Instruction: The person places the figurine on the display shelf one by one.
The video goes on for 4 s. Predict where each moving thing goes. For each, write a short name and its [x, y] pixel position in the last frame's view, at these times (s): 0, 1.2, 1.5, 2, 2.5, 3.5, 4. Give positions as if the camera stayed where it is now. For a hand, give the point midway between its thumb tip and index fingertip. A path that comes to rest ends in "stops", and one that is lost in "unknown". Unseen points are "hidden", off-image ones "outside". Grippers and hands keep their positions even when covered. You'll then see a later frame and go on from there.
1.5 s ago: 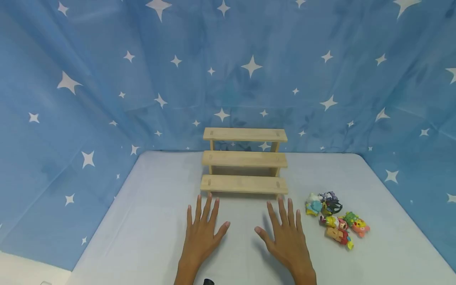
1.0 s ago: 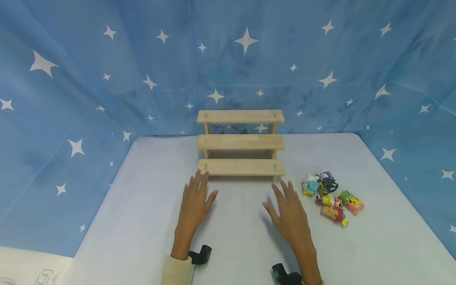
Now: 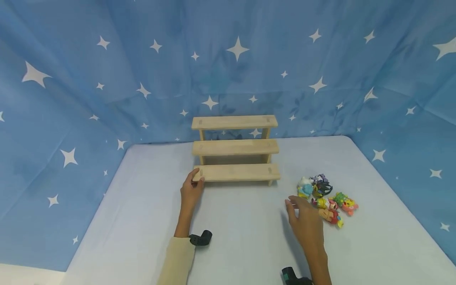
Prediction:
yellow Pikachu figurine with black hood: [322, 189] [321, 187] [321, 187] [326, 181] [322, 179] [306, 176] [281, 164]
right hand: [293, 201] [325, 186] [326, 186] [333, 177] [329, 172] [307, 172] [287, 160]

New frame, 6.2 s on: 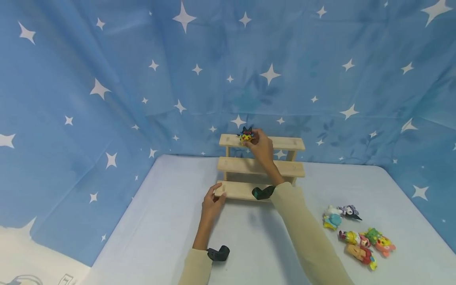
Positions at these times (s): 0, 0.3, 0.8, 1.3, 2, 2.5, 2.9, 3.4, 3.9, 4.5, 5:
right hand: [250, 136] [248, 136] [248, 140] [244, 138] [243, 137] [243, 137] [243, 137] [244, 138] [250, 143] [279, 160] [296, 182]

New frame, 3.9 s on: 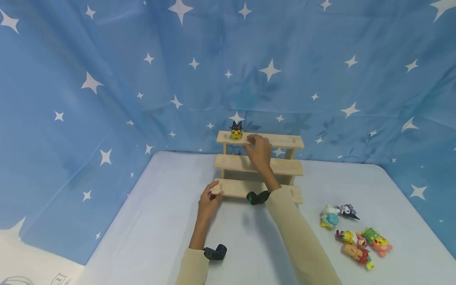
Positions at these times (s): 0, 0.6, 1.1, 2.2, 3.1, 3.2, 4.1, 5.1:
yellow Pikachu figurine with white and blue hood: [330, 217] [330, 217] [330, 217] [330, 217] [327, 215] [327, 215] [325, 201] [322, 200]
right hand: [248, 141] [277, 158] [294, 181] [340, 211] [333, 214] [333, 214] [325, 194] [322, 197]

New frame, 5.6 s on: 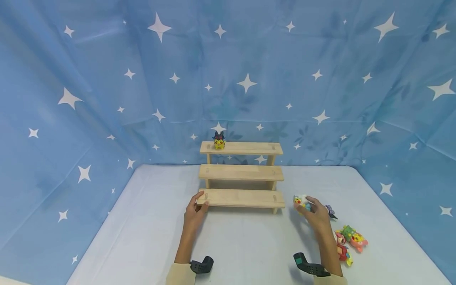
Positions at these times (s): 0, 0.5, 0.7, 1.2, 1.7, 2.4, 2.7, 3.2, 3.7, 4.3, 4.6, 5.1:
yellow Pikachu figurine with white and blue hood: [302, 203] [303, 199] [302, 199] [301, 198] [302, 196] [301, 192] [300, 188] [290, 174] [283, 163] [274, 150] [267, 144] [261, 141]
right hand: [305, 201] [308, 200] [308, 200] [308, 198] [308, 196] [306, 192] [300, 187] [292, 174] [283, 163] [275, 149] [269, 143] [263, 140]

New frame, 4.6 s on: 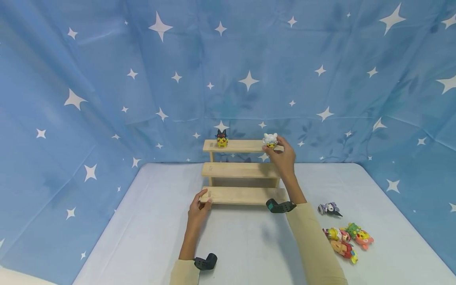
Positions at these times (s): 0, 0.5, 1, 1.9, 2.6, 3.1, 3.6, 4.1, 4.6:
yellow Pikachu figurine with white and blue hood: [270, 142] [264, 138] stops

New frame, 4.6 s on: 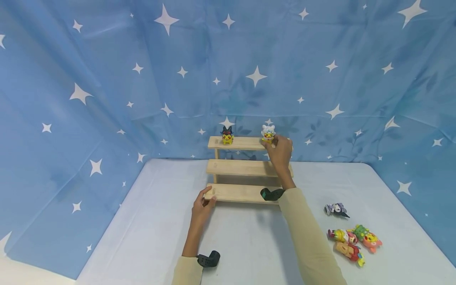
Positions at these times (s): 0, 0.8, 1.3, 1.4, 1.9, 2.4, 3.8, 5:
right hand: [271, 140] [271, 139] [271, 140] [272, 140] [272, 140] [278, 144] [306, 184] [345, 206]

